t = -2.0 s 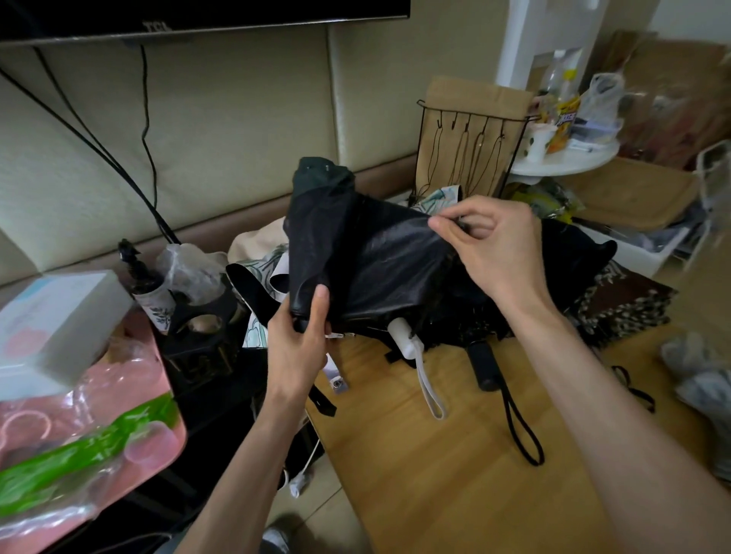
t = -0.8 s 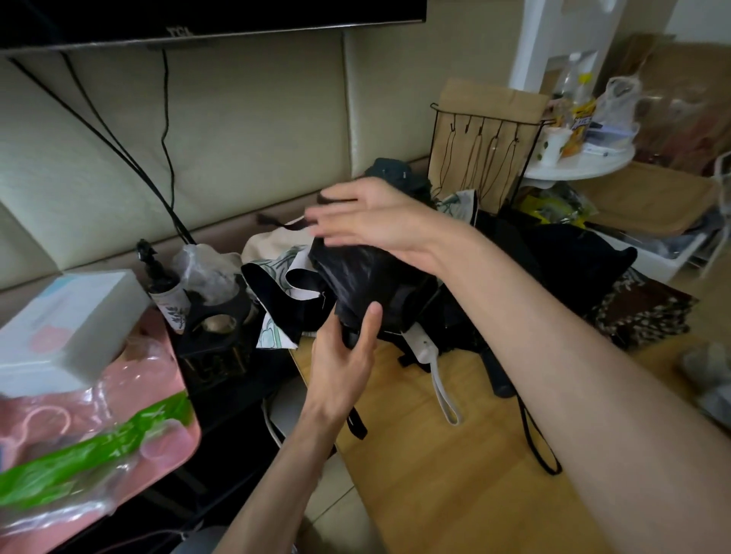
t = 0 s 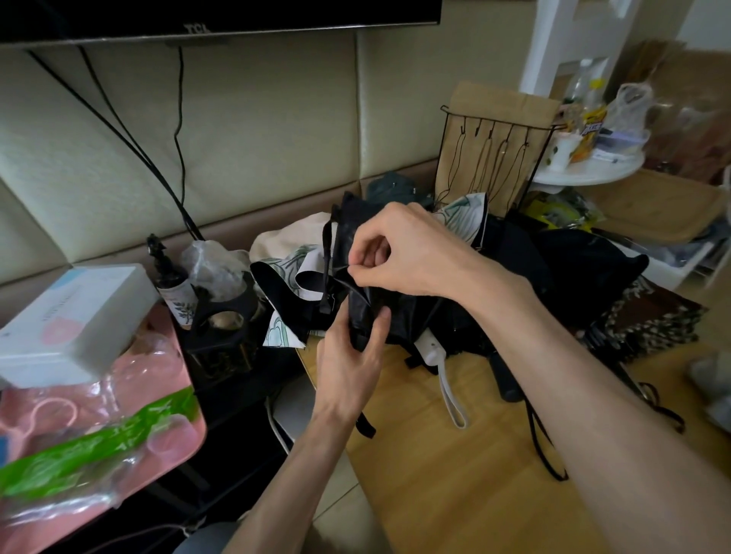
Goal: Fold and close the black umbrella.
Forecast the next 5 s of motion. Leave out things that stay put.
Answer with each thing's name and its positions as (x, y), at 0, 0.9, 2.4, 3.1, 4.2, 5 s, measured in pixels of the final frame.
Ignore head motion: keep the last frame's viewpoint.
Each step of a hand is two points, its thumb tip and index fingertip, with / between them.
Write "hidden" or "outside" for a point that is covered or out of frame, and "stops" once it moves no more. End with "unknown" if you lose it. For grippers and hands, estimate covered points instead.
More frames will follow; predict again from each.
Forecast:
black folding umbrella with dark green top: (371, 274) (376, 281) (404, 286) (376, 263) (389, 268) (341, 277)
left hand: (385, 309)/(379, 310) (388, 308)/(375, 294) (400, 325)/(372, 288) (377, 307)/(370, 300) (418, 266)/(387, 261) (351, 262)/(327, 252)
right hand: (354, 271)/(354, 272) (333, 215)/(336, 203) (364, 284)/(358, 269) (421, 197)/(445, 178) (379, 319)/(386, 276) (384, 351)/(402, 347)

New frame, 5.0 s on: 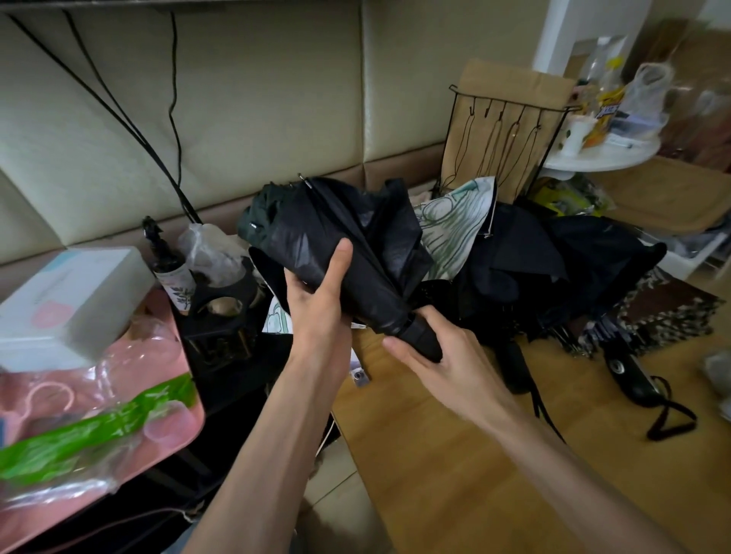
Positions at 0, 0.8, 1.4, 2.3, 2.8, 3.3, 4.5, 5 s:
black folding umbrella with dark green top: (343, 263) (359, 272) (372, 261) (339, 251) (345, 256) (339, 256) (371, 272) (391, 255)
left hand: (352, 247)/(328, 237) (368, 260)/(356, 245) (377, 268)/(388, 274) (348, 269)/(328, 253) (355, 277)/(331, 262) (344, 275)/(327, 269) (370, 277)/(359, 264) (353, 287)/(386, 294)
right hand: (387, 340)/(405, 337) (392, 283)/(376, 312) (410, 276)/(404, 283) (442, 244)/(436, 238) (450, 214)/(444, 229) (431, 272)/(431, 273) (351, 247)/(335, 241) (358, 251)/(421, 241)

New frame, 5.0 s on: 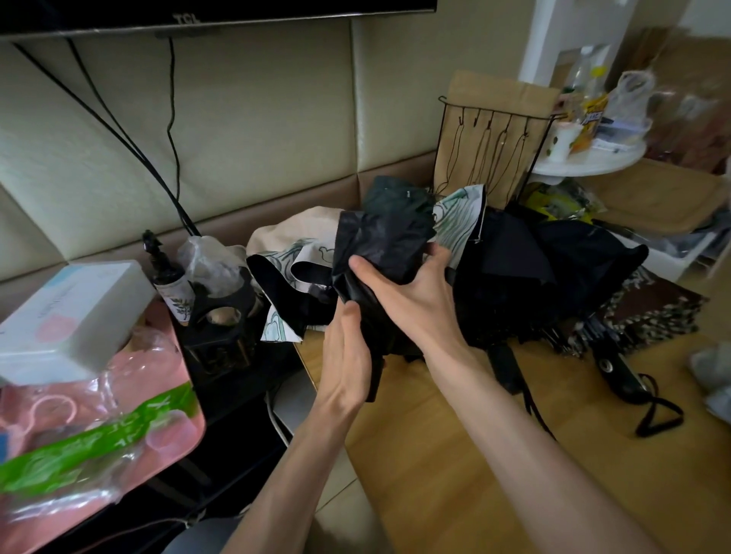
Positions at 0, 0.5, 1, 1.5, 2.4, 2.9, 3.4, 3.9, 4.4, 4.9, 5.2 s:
black folding umbrella with dark green top: (383, 263) (404, 268) (405, 272) (360, 285) (328, 274) (315, 280) (325, 283) (358, 309) (362, 315) (349, 307) (343, 310)
left hand: (347, 294)/(379, 301) (385, 299)/(391, 292) (421, 270)/(403, 263) (364, 268)/(356, 262) (368, 262)/(287, 244) (345, 261)/(275, 255) (348, 263)/(333, 264) (391, 295)/(393, 281) (401, 320)/(406, 285) (380, 308)/(385, 288) (366, 297)/(381, 274)
right hand: (350, 259)/(411, 248) (375, 278)/(426, 244) (381, 272)/(402, 243) (360, 332)/(382, 249) (392, 322)/(384, 324) (371, 338)/(385, 317) (382, 331)/(383, 319) (376, 276)/(357, 289) (367, 290)/(350, 293) (401, 284)/(402, 267) (423, 287)/(429, 267)

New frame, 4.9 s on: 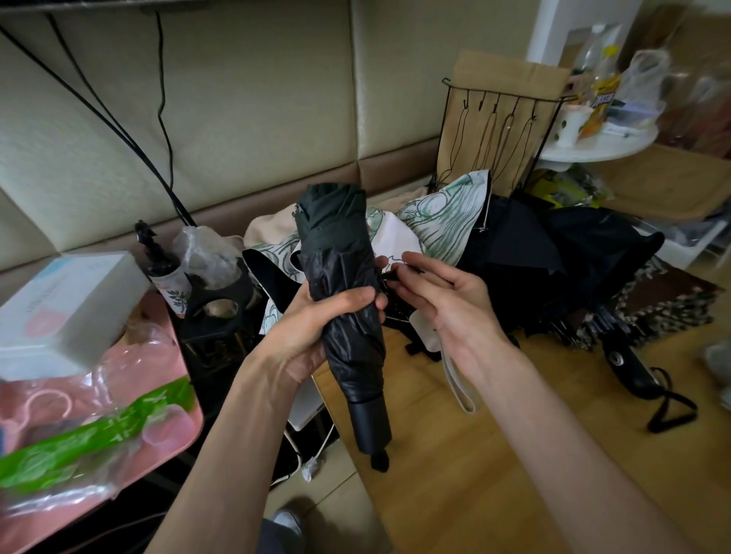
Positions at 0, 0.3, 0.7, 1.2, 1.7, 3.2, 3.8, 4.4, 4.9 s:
black folding umbrella with dark green top: (348, 299) (342, 302) (348, 308) (361, 313) (360, 316) (364, 311) (358, 310) (360, 306) (363, 305)
left hand: (381, 300)/(386, 279) (366, 289)/(382, 264) (371, 299)/(386, 279) (388, 302)/(375, 279) (379, 304)/(378, 299) (393, 306)/(387, 300) (379, 309)/(361, 296) (392, 310)/(367, 280) (380, 301)/(372, 283)
right hand: (404, 275)/(404, 257) (426, 277)/(432, 257) (414, 299)/(406, 290) (390, 283)/(391, 280) (404, 286)/(400, 285) (388, 286)/(389, 293) (355, 299)/(362, 306) (368, 295)/(362, 290) (371, 294)/(374, 289)

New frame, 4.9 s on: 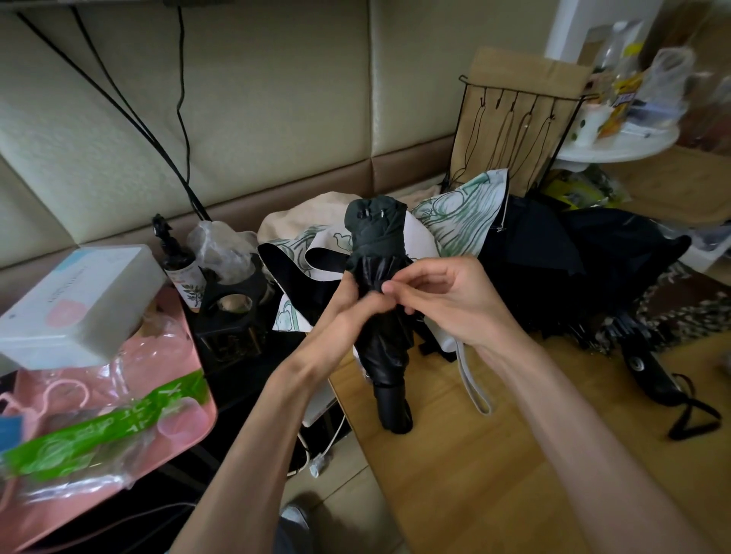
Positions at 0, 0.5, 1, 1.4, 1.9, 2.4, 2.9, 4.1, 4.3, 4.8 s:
black folding umbrella with dark green top: (380, 303) (382, 296) (386, 289) (398, 294) (389, 299) (396, 290) (437, 283) (433, 309) stops
left hand: (398, 299)/(389, 281) (379, 275)/(378, 272) (385, 264)/(384, 257) (394, 266)/(404, 265) (386, 276)/(397, 279) (380, 268)/(399, 259) (422, 281)/(395, 267) (388, 280)/(384, 282) (390, 280)/(378, 280) (391, 286)/(387, 286)
right hand: (388, 292)/(391, 287) (398, 305)/(408, 282) (388, 309)/(396, 291) (403, 310)/(410, 284) (421, 296)/(429, 299) (408, 304)/(425, 273) (441, 322)/(459, 276) (444, 319)/(433, 305) (448, 314)/(441, 315) (443, 321)/(443, 311)

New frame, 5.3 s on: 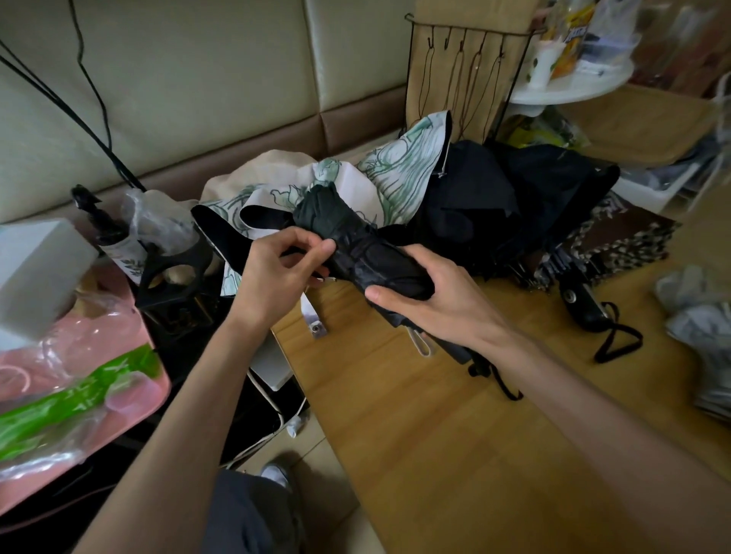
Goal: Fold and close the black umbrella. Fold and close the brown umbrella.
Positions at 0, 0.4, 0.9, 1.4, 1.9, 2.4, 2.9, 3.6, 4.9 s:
black folding umbrella with dark green top: (371, 257) (393, 279) (412, 279) (417, 269) (503, 310) (674, 349) (683, 319) stops
brown umbrella with checkered trim: (619, 228) (619, 228) (619, 228) (619, 228) (619, 228) (619, 228) (613, 225) (577, 49) (321, 171)
left hand: (330, 245)/(325, 255) (355, 265)/(342, 268) (367, 260)/(361, 261) (366, 231)/(358, 239) (471, 264)/(466, 254) (398, 256)/(408, 245) (367, 268)/(382, 258) (455, 289)/(453, 250) (314, 237)/(303, 250)
right hand: (371, 285)/(382, 260) (395, 291)/(406, 290) (411, 291)/(416, 294) (424, 282)/(428, 275) (458, 287)/(485, 248) (627, 308)/(668, 279) (539, 284)/(579, 283) (569, 181)/(591, 167) (441, 156)/(446, 185)

